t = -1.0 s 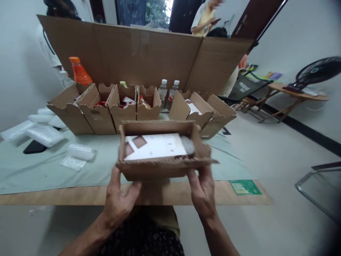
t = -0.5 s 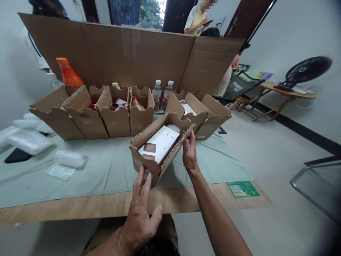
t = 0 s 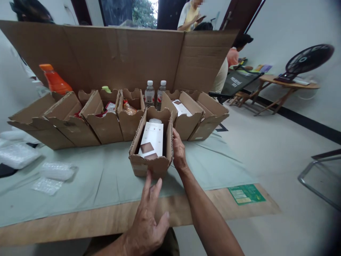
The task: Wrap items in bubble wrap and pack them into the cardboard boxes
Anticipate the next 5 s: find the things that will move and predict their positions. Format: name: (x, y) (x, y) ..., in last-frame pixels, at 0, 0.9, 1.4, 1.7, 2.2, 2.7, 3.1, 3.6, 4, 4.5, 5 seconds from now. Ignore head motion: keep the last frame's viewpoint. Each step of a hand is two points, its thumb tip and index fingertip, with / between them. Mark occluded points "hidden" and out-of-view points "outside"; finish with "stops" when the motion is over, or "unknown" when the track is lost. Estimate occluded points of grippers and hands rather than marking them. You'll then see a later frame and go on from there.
cardboard box with white carton: (152, 144) (159, 118) (154, 104) stops
cardboard box with cracker bag: (131, 115) (131, 115) (131, 115) (126, 127) (161, 183) (131, 136) stops
bubble wrap sheet: (58, 171) (58, 171) (58, 171) (58, 171) (58, 171) (58, 171) (59, 172) (102, 190) (111, 202) (128, 184) (128, 183)
left hand: (160, 210)/(161, 181) (166, 157)/(166, 139) (115, 199)/(122, 190) (99, 199)/(104, 190) (122, 196)/(115, 171) (89, 170)/(86, 155) (53, 172)/(58, 168) (86, 194)/(98, 188) (63, 191)/(102, 175) (100, 185)/(102, 168) (117, 204)/(121, 185)
right hand: (175, 139)/(169, 128) (182, 139)/(176, 135) (133, 123)/(130, 109) (136, 135)/(133, 135) (198, 215)/(199, 182) (156, 153)/(159, 145) (162, 161)/(162, 159) (124, 190)/(138, 158) (120, 193)/(127, 179) (147, 173)/(153, 159) (131, 196)/(126, 181)

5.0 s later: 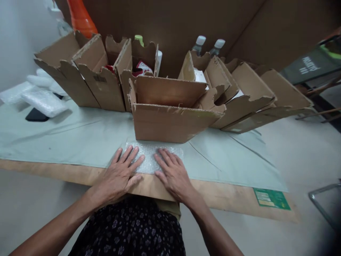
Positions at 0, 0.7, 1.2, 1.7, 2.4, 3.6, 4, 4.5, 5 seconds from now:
bubble wrap sheet: (152, 157) (157, 161) (155, 173) (143, 166) (127, 155) (120, 160) (127, 180) (258, 73) (174, 89)
left hand: (141, 173)/(145, 157) (136, 176)/(142, 163) (130, 165)/(141, 165) (130, 186)/(147, 172) (119, 169)/(116, 152) (103, 175)/(102, 163) (124, 180)/(122, 156) (140, 121)/(139, 96) (144, 126)/(150, 122)
right hand: (154, 170)/(151, 155) (181, 174)/(172, 171) (167, 206)/(167, 181) (165, 188)/(157, 190) (139, 162)/(141, 145) (130, 167)/(125, 165) (134, 191)/(137, 163) (265, 98)/(285, 83) (183, 93)/(185, 93)

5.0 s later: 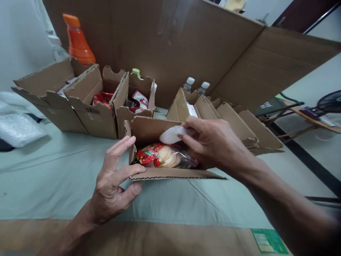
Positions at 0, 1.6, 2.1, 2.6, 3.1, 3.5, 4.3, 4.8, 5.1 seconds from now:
cardboard box with cracker bag: (169, 152) (165, 148) (173, 171) (141, 166) (157, 163) (168, 133) (171, 116) stops
cardboard box with dark red pouch: (136, 102) (136, 102) (136, 102) (136, 102) (136, 102) (136, 102) (136, 102) (128, 134) (163, 211)
bubble wrap sheet: (173, 135) (123, 138) (123, 138) (123, 138) (123, 138) hidden hidden hidden hidden
left hand: (139, 172)/(146, 169) (121, 194)/(114, 157) (126, 213)/(112, 174) (136, 227)/(117, 202) (158, 240)/(156, 215) (173, 190)/(173, 162) (130, 205)/(139, 191) (98, 188)/(81, 168) (96, 221)/(67, 187)
right hand: (179, 133)/(181, 133) (222, 199)/(209, 174) (227, 197)/(215, 171) (180, 148)/(181, 130) (182, 148)/(175, 136) (186, 149)/(174, 146) (150, 135)/(152, 114) (143, 157)/(139, 158) (226, 238)/(224, 228)

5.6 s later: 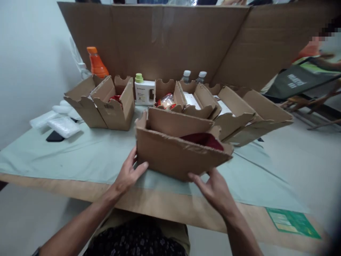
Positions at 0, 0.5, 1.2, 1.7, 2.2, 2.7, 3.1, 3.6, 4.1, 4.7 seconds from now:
cardboard box with dark red pouch: (178, 146) (185, 132) stops
bubble wrap sheet: (64, 127) (66, 124) (136, 172) (148, 169) (165, 182) (161, 206) (163, 184) (160, 198) (162, 196) (164, 197)
left hand: (148, 161)/(144, 143) (77, 133)/(74, 133) (124, 175)/(130, 172) (99, 170)/(105, 149) (140, 170)/(146, 168) (140, 173)/(151, 170) (130, 184)/(143, 177) (150, 202)/(157, 183) (154, 198)/(157, 173) (139, 198)/(143, 198)
right hand: (189, 171)/(194, 164) (203, 164)/(205, 159) (148, 193)/(153, 166) (171, 177)/(168, 174) (182, 185)/(186, 194) (176, 215)/(175, 181) (190, 172)/(190, 178) (171, 187)/(166, 173) (193, 227)/(196, 199) (189, 222)/(197, 192)

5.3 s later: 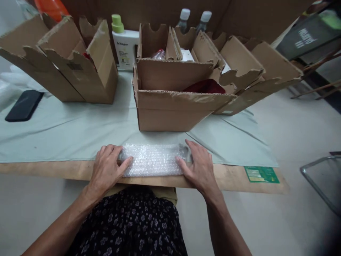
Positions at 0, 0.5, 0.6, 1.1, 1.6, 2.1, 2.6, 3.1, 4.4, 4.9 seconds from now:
bubble wrap sheet: (153, 160) (154, 161) (153, 165) (92, 161) (107, 156) (109, 150) (106, 152) (104, 146) (239, 57) (193, 92)
left hand: (129, 156)/(124, 152) (134, 155)/(129, 145) (133, 160)/(130, 149) (85, 172)/(87, 166) (86, 185)/(78, 172) (100, 162)/(103, 155) (100, 169)/(102, 157) (92, 149)/(90, 142) (144, 112)/(150, 109) (143, 120)/(151, 114)
right hand: (178, 155)/(182, 140) (178, 154)/(178, 151) (179, 154)/(178, 147) (109, 144)/(95, 131) (116, 178)/(105, 176) (123, 170)/(114, 161) (115, 163)/(109, 159) (119, 153)/(113, 144) (232, 68)/(238, 44) unknown

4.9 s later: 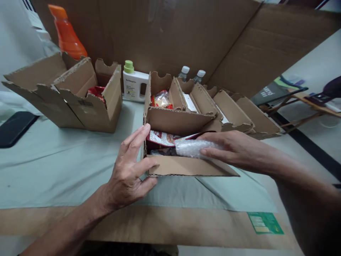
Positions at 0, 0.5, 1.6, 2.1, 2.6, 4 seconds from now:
cardboard box with dark red pouch: (184, 144) (183, 143) (182, 144) (179, 143) (138, 174) (104, 153)
bubble wrap sheet: (199, 147) (177, 151) hidden hidden hidden (124, 149)
left hand: (150, 168)/(159, 165) (150, 168)/(158, 165) (153, 164)/(161, 152) (156, 151)/(152, 129) (82, 209)/(88, 180) (110, 225)/(83, 205)

